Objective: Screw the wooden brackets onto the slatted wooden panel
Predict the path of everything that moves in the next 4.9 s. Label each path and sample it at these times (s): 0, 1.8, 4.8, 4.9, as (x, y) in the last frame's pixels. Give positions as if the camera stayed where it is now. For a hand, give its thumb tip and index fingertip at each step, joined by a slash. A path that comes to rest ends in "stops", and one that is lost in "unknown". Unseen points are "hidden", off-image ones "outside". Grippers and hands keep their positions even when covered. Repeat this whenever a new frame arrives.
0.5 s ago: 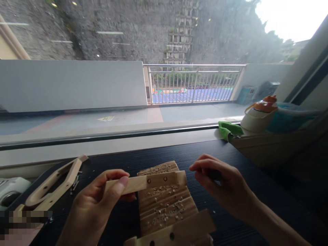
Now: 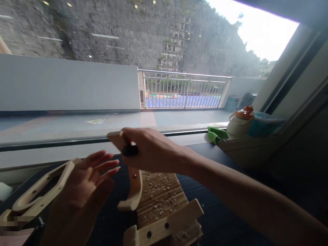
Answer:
curved wooden hook bracket with two holes: (134, 178) (161, 189) (156, 197) (156, 198)
black-handled screwdriver: (131, 150) (195, 173) (191, 181) (193, 182)
right hand: (120, 157)/(125, 155) (183, 174)/(181, 174) (181, 182)/(176, 184) (180, 183)/(175, 184)

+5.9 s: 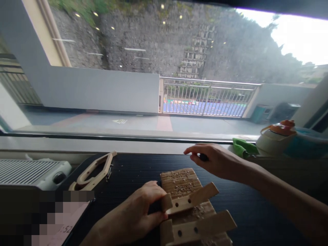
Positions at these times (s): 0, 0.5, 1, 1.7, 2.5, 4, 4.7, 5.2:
curved wooden hook bracket with two holes: (188, 202) (176, 206) (175, 211) (173, 216) (184, 203) stops
black-handled screwdriver: (203, 157) (100, 188) (102, 190) (138, 190) (195, 189) (199, 201) (197, 205) (199, 205)
left hand: (166, 216)/(168, 213) (164, 221)/(167, 213) (163, 220)/(167, 215) (165, 219)/(172, 206) (166, 214)/(169, 207) (168, 213)/(168, 215) (168, 213)/(168, 215) (167, 211)/(169, 212)
right hand: (190, 159)/(183, 157) (101, 196)/(89, 197) (102, 202)/(100, 199) (101, 197)/(106, 191) (194, 189)/(193, 197) (196, 201)/(201, 207) (197, 206)/(199, 211) (197, 202)/(199, 209)

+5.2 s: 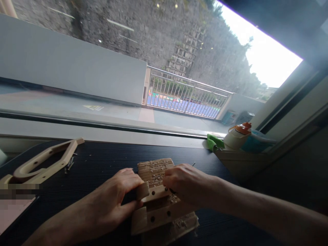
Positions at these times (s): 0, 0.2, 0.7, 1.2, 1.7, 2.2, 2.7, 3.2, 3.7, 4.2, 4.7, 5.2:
curved wooden hook bracket with two holes: (158, 192) (158, 192) (154, 195) (150, 196) (162, 189) (162, 183) (160, 187) (154, 191) (151, 192) (153, 188) stops
black-handled screwdriver: (173, 191) (172, 191) (162, 193) (160, 194) (176, 175) (184, 180) (179, 184) (165, 188) (161, 192) (161, 186) (160, 180) (160, 181)
small metal screw: hidden hidden hidden hidden hidden (171, 180) (165, 184) (156, 188) hidden hidden hidden hidden
left hand: (140, 200)/(143, 201) (142, 200)/(143, 199) (142, 199)/(143, 201) (144, 202)/(145, 200) (146, 196)/(146, 194) (149, 189)/(147, 188) (149, 193)/(147, 192) (147, 196)/(145, 198) (149, 195)/(144, 199) (152, 191)/(148, 191) (152, 189)/(150, 188) (153, 190)/(153, 187)
right hand: (172, 189)/(173, 195) (172, 191)/(172, 197) (163, 192)/(165, 198) (161, 197)/(163, 200) (168, 174)/(169, 179) (175, 176)/(174, 181) (170, 182)/(173, 187) (160, 186)/(166, 191) (161, 188)/(163, 194) (164, 182)/(164, 191) (160, 183)/(163, 189) (160, 184)/(163, 190)

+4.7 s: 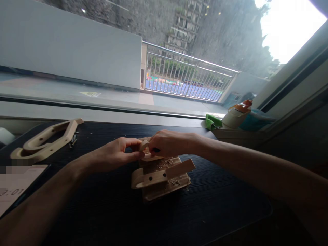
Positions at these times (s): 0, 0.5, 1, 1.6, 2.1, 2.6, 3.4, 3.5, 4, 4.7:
curved wooden hook bracket with two holes: (151, 156) (150, 155) (149, 161) (149, 161) (149, 162) (149, 162) (153, 164) stops
black-handled screwdriver: (155, 150) (155, 150) (157, 153) (159, 157) (159, 156) (160, 157) (157, 154) (156, 155) hidden hidden
left hand: (147, 155)/(146, 156) (148, 156)/(149, 156) (145, 164)/(147, 156) (150, 145)/(147, 157) (150, 151)/(152, 156) (151, 152)/(151, 155) (155, 152)/(153, 150) (156, 153)/(154, 150) (153, 156)/(157, 155) (155, 154)/(157, 157)
right hand: (156, 152)/(158, 157) (156, 153)/(158, 157) (160, 155)/(159, 161) (159, 156)/(163, 161) (158, 157)/(161, 162) (157, 159)/(158, 162) (154, 159)/(157, 162) (153, 159)/(156, 161) (153, 158)/(154, 162) (157, 160)/(156, 161)

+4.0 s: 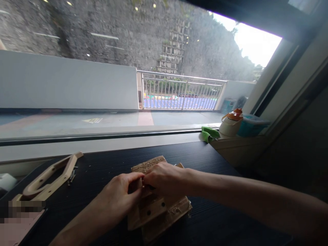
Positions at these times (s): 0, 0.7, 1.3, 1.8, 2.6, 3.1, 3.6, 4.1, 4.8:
curved wooden hook bracket with two holes: (149, 192) (149, 192) (148, 193) (156, 188) (163, 183) (164, 184) (162, 185) stops
black-handled screwdriver: hidden hidden hidden (166, 167) (193, 149) (199, 143) (200, 146) (188, 160) (181, 159)
left hand: (148, 186)/(153, 183) (150, 183)/(154, 185) (146, 187)/(149, 192) (149, 188)/(150, 180) (151, 188)/(154, 192) stops
right hand: (149, 187)/(151, 190) (154, 188)/(153, 189) (150, 190)/(151, 191) (157, 174)/(150, 174) (183, 152)/(174, 152) (186, 139)/(184, 147) (187, 134)/(193, 146) (176, 149)/(184, 160) (170, 157)/(178, 164)

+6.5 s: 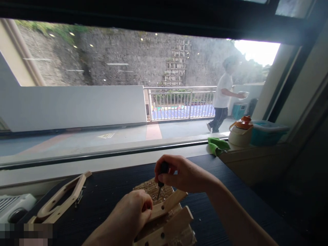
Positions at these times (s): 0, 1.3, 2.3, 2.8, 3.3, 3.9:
curved wooden hook bracket with two holes: (163, 207) (160, 209) (159, 211) (158, 211) (158, 212) (160, 208)
black-handled screwdriver: (162, 178) (152, 187) (149, 191) (146, 192) (144, 193) (144, 186)
right hand: (160, 178)/(157, 174) (152, 194)/(145, 193) (147, 201)/(143, 199) (147, 202)/(142, 201) (143, 202)/(138, 201) (140, 198)/(138, 193)

